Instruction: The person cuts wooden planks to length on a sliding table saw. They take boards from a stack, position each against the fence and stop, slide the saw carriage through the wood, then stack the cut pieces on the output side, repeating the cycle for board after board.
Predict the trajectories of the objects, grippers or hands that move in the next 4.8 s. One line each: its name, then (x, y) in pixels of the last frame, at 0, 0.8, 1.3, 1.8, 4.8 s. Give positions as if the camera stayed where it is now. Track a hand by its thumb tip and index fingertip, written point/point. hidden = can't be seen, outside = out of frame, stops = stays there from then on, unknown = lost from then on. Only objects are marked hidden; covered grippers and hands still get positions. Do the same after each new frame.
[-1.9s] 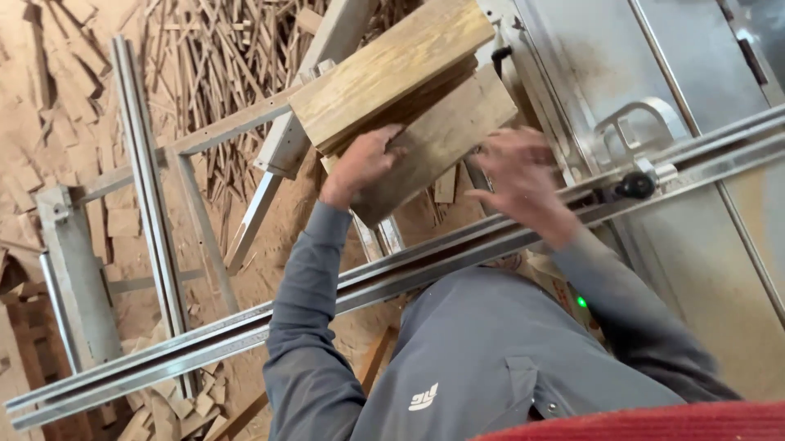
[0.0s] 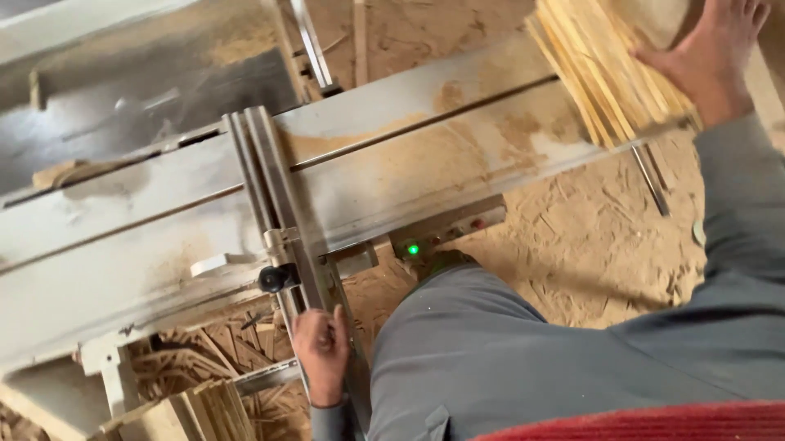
knotted brown wooden plank: hidden (274, 130) (198, 146) (229, 169) (243, 198)
left hand: (339, 304)/(330, 322) (161, 190)/(160, 160) (205, 221)/(192, 206) (255, 222)/(237, 215) (264, 281)/(245, 273)

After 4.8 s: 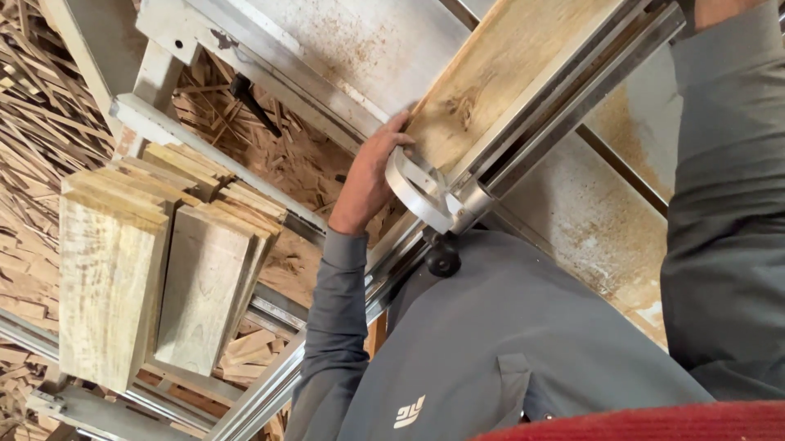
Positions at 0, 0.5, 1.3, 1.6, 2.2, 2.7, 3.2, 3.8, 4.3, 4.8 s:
knotted brown wooden plank: (503, 67) (508, 55) (515, 36) (514, 40) (505, 34) (503, 28) (503, 30) outside outside (516, 25)
sliding saw carriage with aluminium fence: (558, 116) (558, 116) (542, 121) (541, 109) (544, 103) (538, 104) (543, 98) (545, 122) stops
curved metal flip stop: (417, 190) (445, 215) (431, 198) stops
left hand: (412, 166)/(410, 142) (410, 159)/(407, 135) (451, 60)/(430, 46) (450, 63)/(430, 50) (448, 56)/(428, 42) (456, 45)/(432, 36) (462, 49)/(454, 2) (489, 24)/outside outside (476, 65)/outside

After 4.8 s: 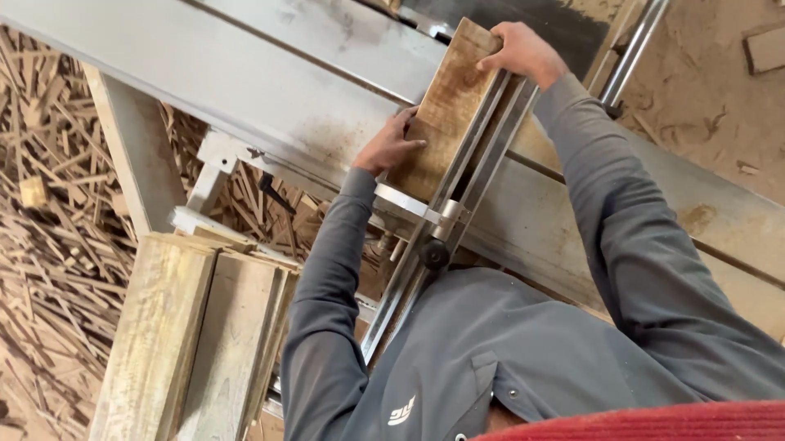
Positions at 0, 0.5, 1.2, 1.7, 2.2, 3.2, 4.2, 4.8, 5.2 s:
knotted brown wooden plank: (446, 113) (446, 125) (450, 142) (450, 132) (452, 128) (439, 120) (442, 108) (378, 145) (387, 165)
small wood offcut: hidden hidden hidden hidden hidden (458, 23) (458, 23) (458, 23) (421, 15)
left hand: (428, 142)/(424, 100) (429, 146)/(420, 118) (428, 163)/(407, 151) (434, 168)/(410, 153) (436, 163)/(412, 148) (422, 143)/(397, 131) (442, 141)/(427, 129) (354, 159)/(356, 143) (359, 186)/(363, 167)
right hand: (464, 68)/(477, 35) (465, 83)/(482, 54) unknown

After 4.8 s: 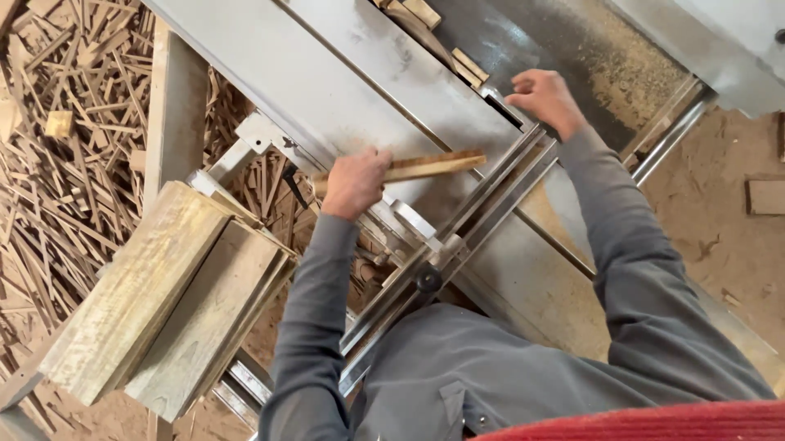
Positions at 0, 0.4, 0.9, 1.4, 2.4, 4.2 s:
knotted brown wooden plank: (405, 169) (407, 189) (407, 186) (378, 138) (190, 315) (190, 315)
small wood offcut: (469, 67) (472, 70) (500, 6) hidden hidden hidden
left hand: (379, 176)/(386, 162) (376, 202)/(385, 185) (385, 200)/(387, 183) (343, 167)/(345, 139) (278, 326)/(238, 320) (355, 287)/(343, 270)
right hand: (501, 96)/(511, 74) (469, 93)/(487, 66) (504, 23)/outside (466, 99)/(430, 45) (320, 288)/(288, 269) unknown

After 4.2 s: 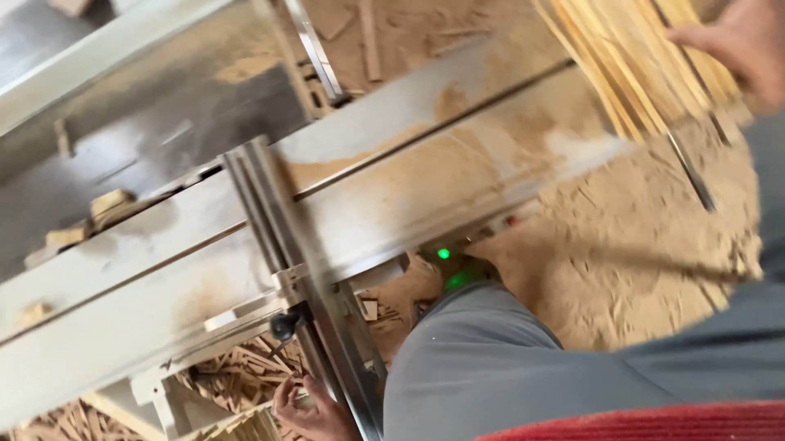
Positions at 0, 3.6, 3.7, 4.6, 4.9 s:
yellowish wooden plank: hidden hidden (291, 220) (243, 229) (207, 244)
sliding saw carriage with aluminium fence: (280, 233) (280, 233) (280, 233) (269, 230) (229, 242)
left hand: (307, 374)/(286, 380) (260, 320)/(238, 299) (251, 284)/(235, 271) (266, 259)/(254, 260) (235, 272)/(224, 275)

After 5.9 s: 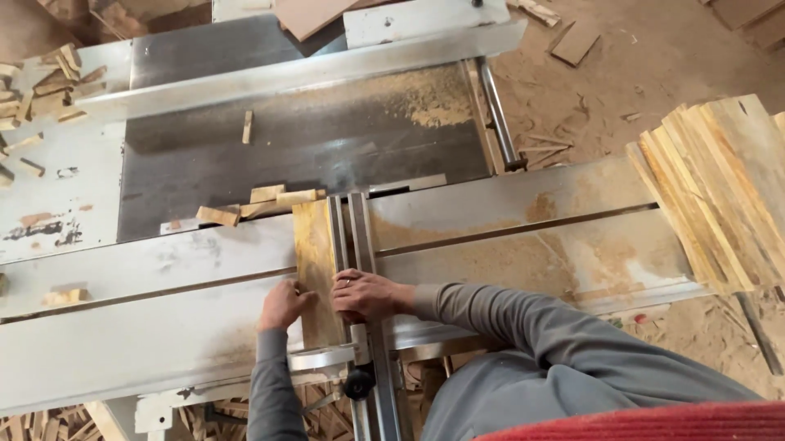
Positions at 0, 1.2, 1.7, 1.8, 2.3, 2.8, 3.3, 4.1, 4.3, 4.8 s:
yellowish wooden plank: (318, 276) (375, 189) (392, 243) (400, 245) (403, 263) (404, 262) (405, 257) stops
sliding saw carriage with aluminium fence: (356, 269) (451, 258) stops
left hand: (318, 294)/(307, 294) (376, 234)/(361, 212) (386, 276)/(372, 253) (394, 278)/(379, 255) (399, 294)/(381, 273) (396, 284)/(384, 283) (402, 277)/(384, 283) (399, 278)/(383, 286) (396, 277)/(381, 285) (395, 270)/(378, 277)
right hand: (344, 317)/(344, 312) (400, 215)/(385, 192) (392, 205)/(382, 174) (390, 202)/(384, 170) (398, 217)/(399, 194) (399, 218)/(400, 193) (405, 224)/(390, 182) (434, 298)/(437, 296) stops

